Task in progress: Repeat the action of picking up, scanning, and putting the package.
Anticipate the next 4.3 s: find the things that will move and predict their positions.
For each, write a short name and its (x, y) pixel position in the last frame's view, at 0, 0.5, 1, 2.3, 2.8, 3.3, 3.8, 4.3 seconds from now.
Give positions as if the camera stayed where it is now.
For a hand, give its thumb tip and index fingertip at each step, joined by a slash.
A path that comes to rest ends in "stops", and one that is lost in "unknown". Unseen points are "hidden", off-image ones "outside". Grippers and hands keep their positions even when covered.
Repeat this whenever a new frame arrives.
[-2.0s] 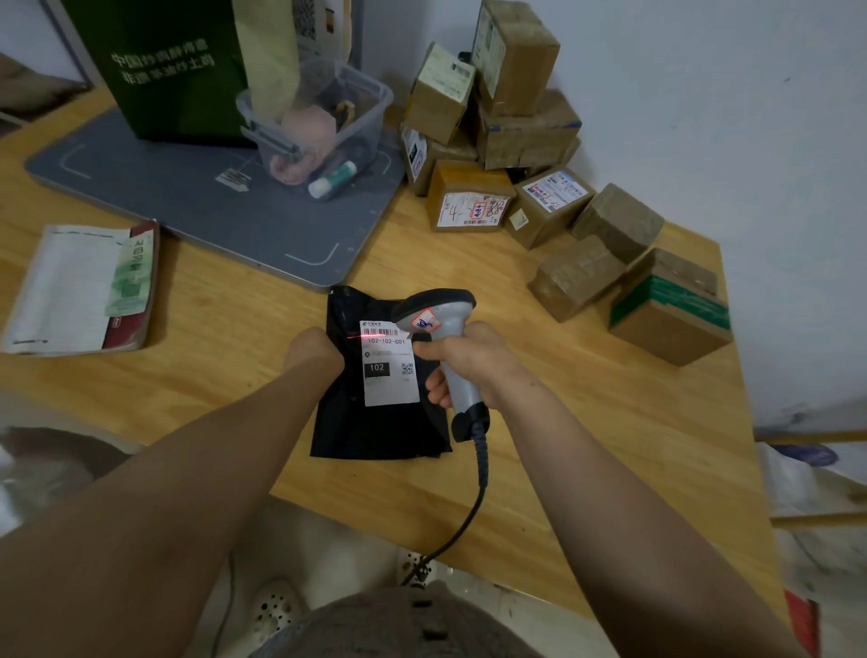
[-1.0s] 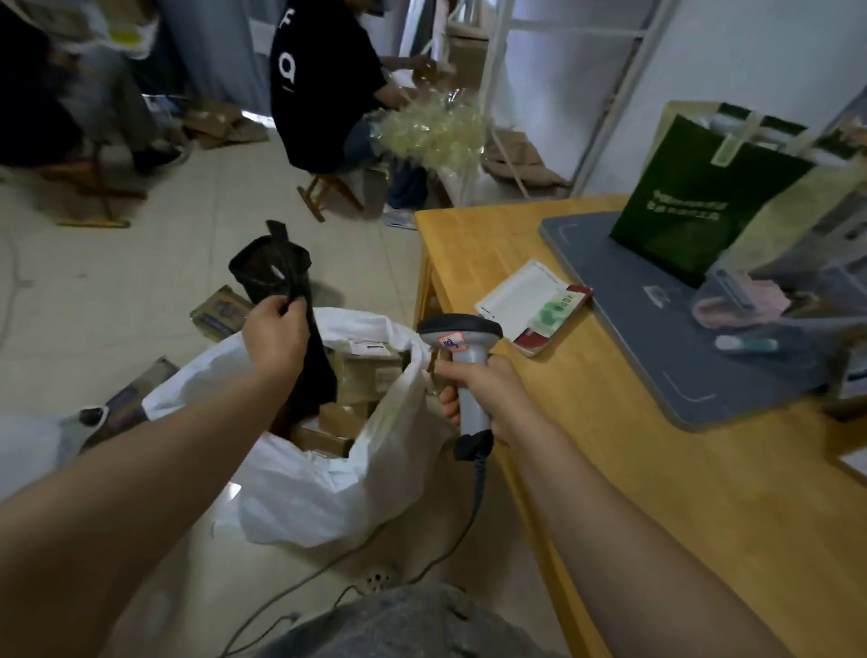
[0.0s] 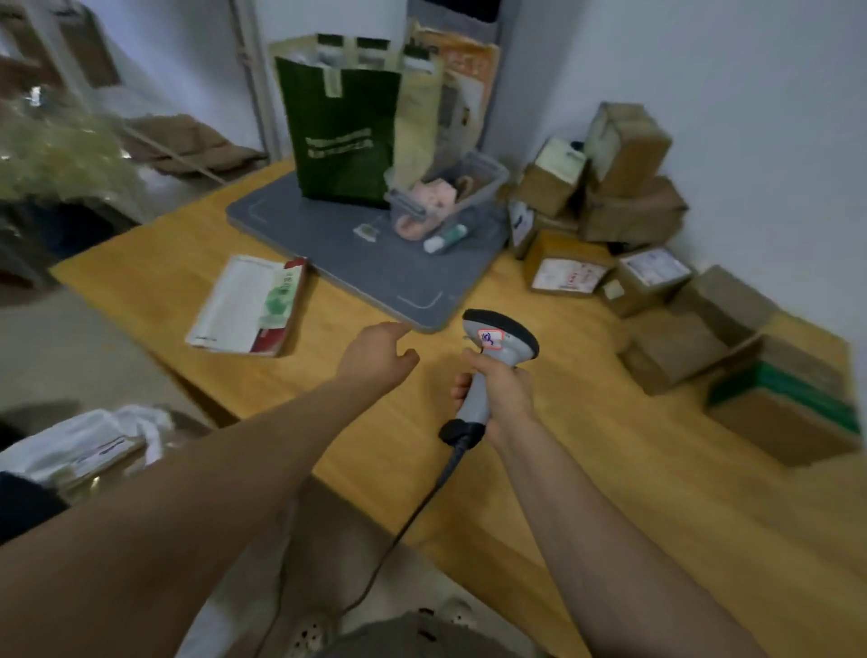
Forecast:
handheld barcode scanner: (489, 364) (747, 441) (768, 473) (588, 395) (479, 379) (438, 373) (390, 366) (211, 417)
flat cardboard box marked 2-1-3: (671, 350) (671, 350) (678, 386) (492, 311) (395, 330) (364, 329) (295, 332) outside
left hand: (413, 348)/(409, 318) (681, 394)/(656, 351) (693, 409)/(662, 353) (486, 354)/(483, 340) (373, 335)/(360, 316) (330, 342)/(322, 323) (264, 323)/(245, 323) outside
right hand: (459, 358)/(462, 373) (711, 423)/(712, 436) (737, 456)/(740, 466) (551, 403)/(558, 407) (455, 403)/(469, 400) (419, 398)/(429, 393) (363, 394)/(376, 380) (191, 450)/(201, 441)

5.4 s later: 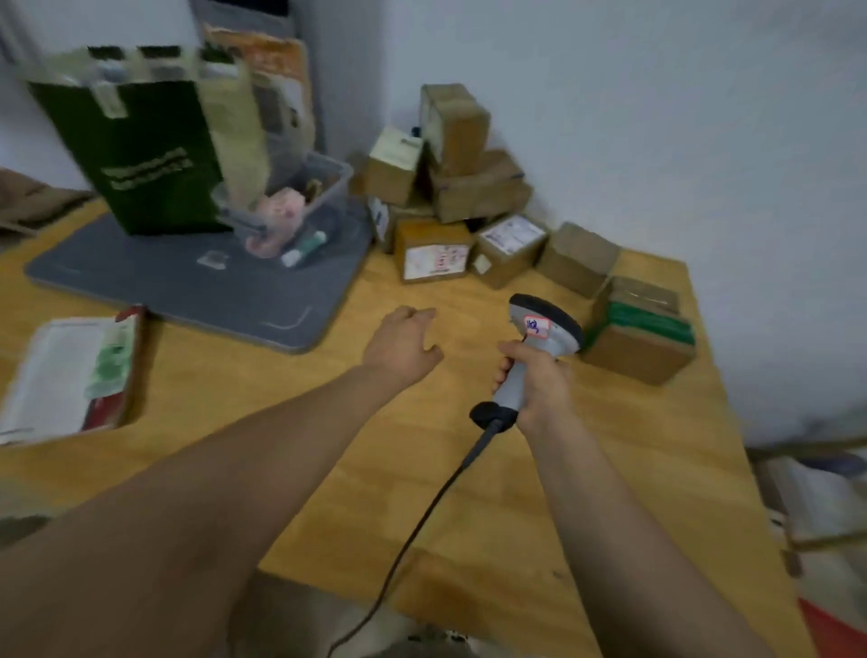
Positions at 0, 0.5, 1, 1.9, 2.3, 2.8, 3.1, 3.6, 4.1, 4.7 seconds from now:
handheld barcode scanner: (531, 347) (718, 415) (749, 435) (695, 455) (637, 449) (527, 388) (396, 392) (290, 401) (260, 408) (130, 475)
cardboard box with green tape: (639, 341) (707, 340) (667, 384) (615, 441) (576, 440) (442, 373) (291, 366) (170, 396) (141, 404) outside
left hand: (440, 345)/(432, 303) (664, 368)/(666, 301) (594, 401)/(625, 349) (593, 429)/(593, 381) (547, 410)/(526, 422) (418, 385)/(402, 366) (282, 379)/(258, 354) (170, 410)/(136, 387) (141, 421)/(100, 396) outside
right hand: (493, 352)/(502, 359) (680, 410)/(689, 412) (707, 430)/(721, 432) (664, 440)/(678, 450) (607, 433)/(610, 446) (495, 391)/(503, 390) (359, 419)/(374, 418) (251, 439)/(263, 435) (218, 445)/(231, 437) (77, 534)/(115, 507)

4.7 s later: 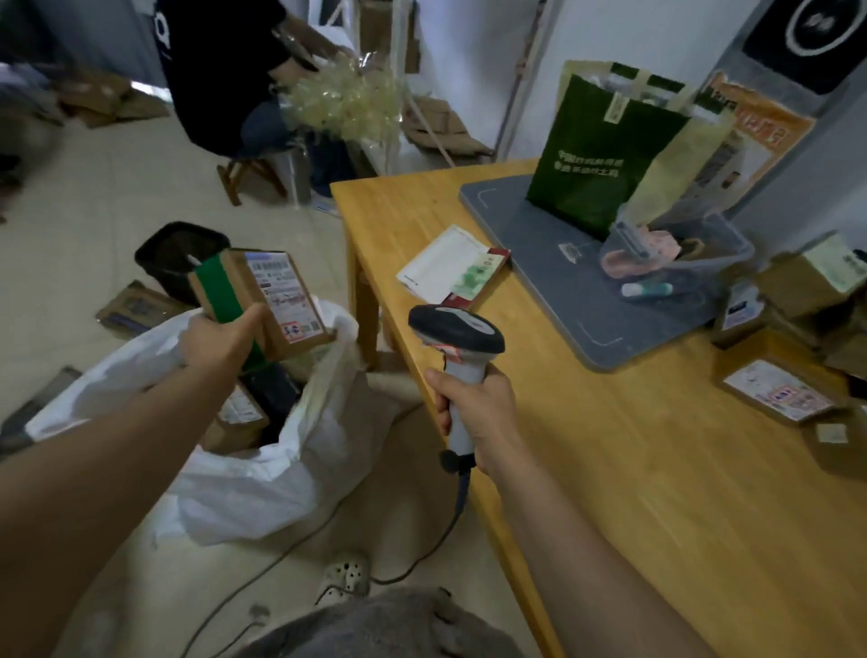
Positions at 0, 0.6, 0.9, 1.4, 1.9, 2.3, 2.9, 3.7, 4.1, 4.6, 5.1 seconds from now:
handheld barcode scanner: (462, 361) (365, 353) (400, 353) (734, 476) outside outside outside outside outside outside (783, 483)
cardboard box with green tape: (260, 307) (236, 402) (241, 417) stops
small taped box with 15H label: outside outside outside outside outside outside outside (819, 615) (830, 588) (736, 444) (655, 389)
left hand: (259, 304)/(232, 317) (209, 392)/(203, 398) (276, 355)/(243, 332) (623, 420)/(635, 366) outside outside outside outside/(796, 551) (845, 595)/(811, 563) (735, 467)/(732, 439) (652, 410)/(648, 385)
right hand: (421, 373)/(438, 373) (334, 366)/(346, 371) (370, 359)/(377, 369) (695, 448)/(691, 462) outside outside outside outside outside (814, 548)/(836, 569) (719, 472)/(739, 488)

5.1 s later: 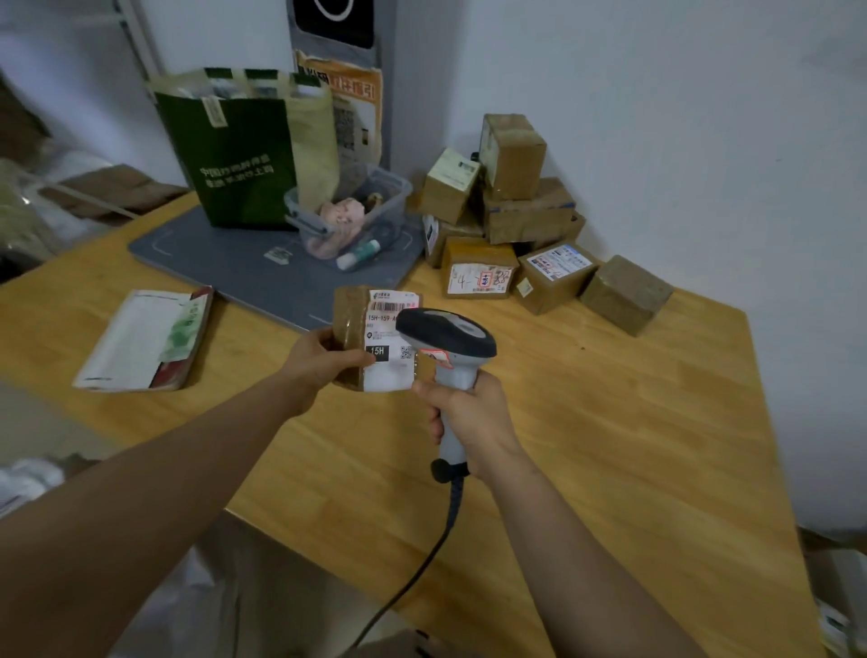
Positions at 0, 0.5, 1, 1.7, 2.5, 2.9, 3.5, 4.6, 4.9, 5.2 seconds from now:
handheld barcode scanner: (452, 366) (395, 351) (105, 426) outside outside outside outside outside outside outside
small taped box with 15H label: (377, 339) (319, 333) outside outside outside outside outside stops
large white woven sack: (95, 570) (95, 570) (95, 570) (95, 570) (95, 570) outside outside outside outside outside
left hand: (374, 361)/(364, 341) (318, 353)/(305, 339) outside outside outside outside outside outside outside unknown
right hand: (415, 386)/(427, 391) (351, 372)/(366, 373) (63, 474)/(82, 465) outside outside outside outside outside/(6, 526) outside outside

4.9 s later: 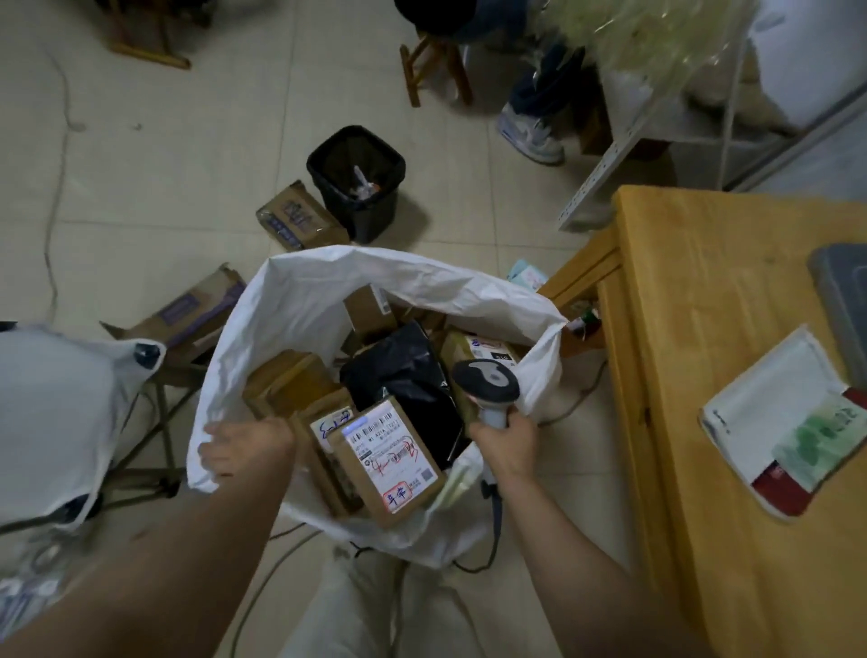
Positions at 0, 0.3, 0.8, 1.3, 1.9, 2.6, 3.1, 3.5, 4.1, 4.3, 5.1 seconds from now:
handheld barcode scanner: (490, 400) (465, 392) (450, 402) (594, 389) (578, 391) (548, 417) (585, 479) outside outside outside hidden
large white woven sack: (379, 400) (377, 401) (377, 402) (385, 408) (360, 421) (362, 443) (382, 515) outside outside outside outside
right hand: (465, 425)/(478, 424) (452, 421)/(469, 417) (436, 437)/(452, 429) (558, 422)/(577, 405) (528, 419)/(556, 387) (514, 443)/(539, 426) (545, 515)/(570, 482) outside outside outside unknown

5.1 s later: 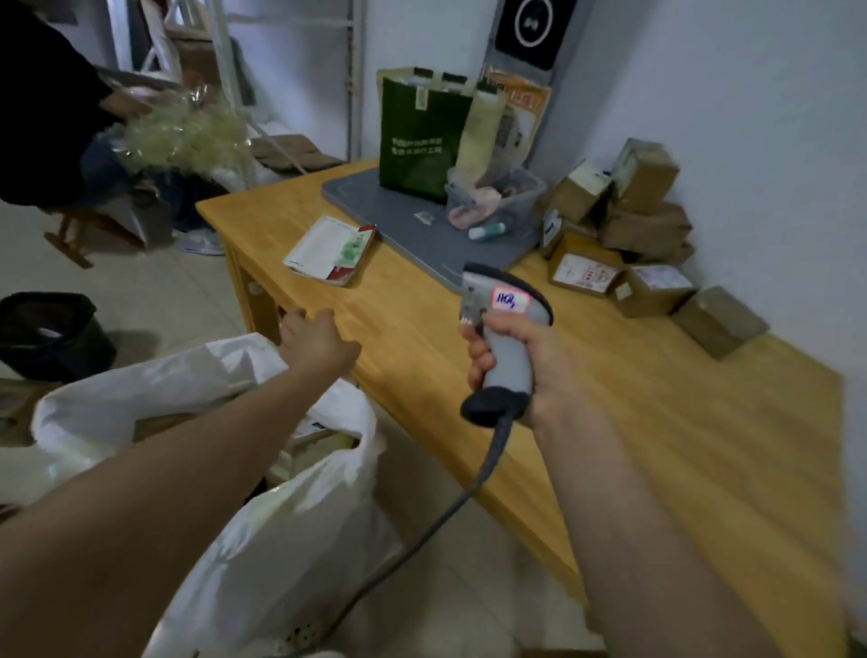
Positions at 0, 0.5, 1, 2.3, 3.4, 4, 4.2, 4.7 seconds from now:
handheld barcode scanner: (504, 336) (777, 299) (599, 433) hidden hidden (592, 443) (592, 443) hidden
black printed box: hidden hidden hidden (652, 196) (641, 216) (646, 246) (636, 266) (622, 291)
narrow brown box with Mi logo: hidden hidden (695, 256) (695, 256) (659, 260) (666, 301) (664, 317) (666, 345)
left hand: (354, 339)/(326, 313) (578, 269)/(565, 247) (591, 283)/(576, 270) (591, 193)/(591, 195) (641, 199)/(626, 187) (654, 229)/(633, 224) (641, 250)/(627, 238) (671, 251)/(640, 253)
right hand: (474, 322)/(459, 337) (757, 287)/(766, 298) (614, 417)/(616, 432) (714, 231)/(707, 236) (653, 248)/(671, 233) (649, 289)/(661, 266) (646, 307)/(657, 282) (722, 294)/(721, 288)

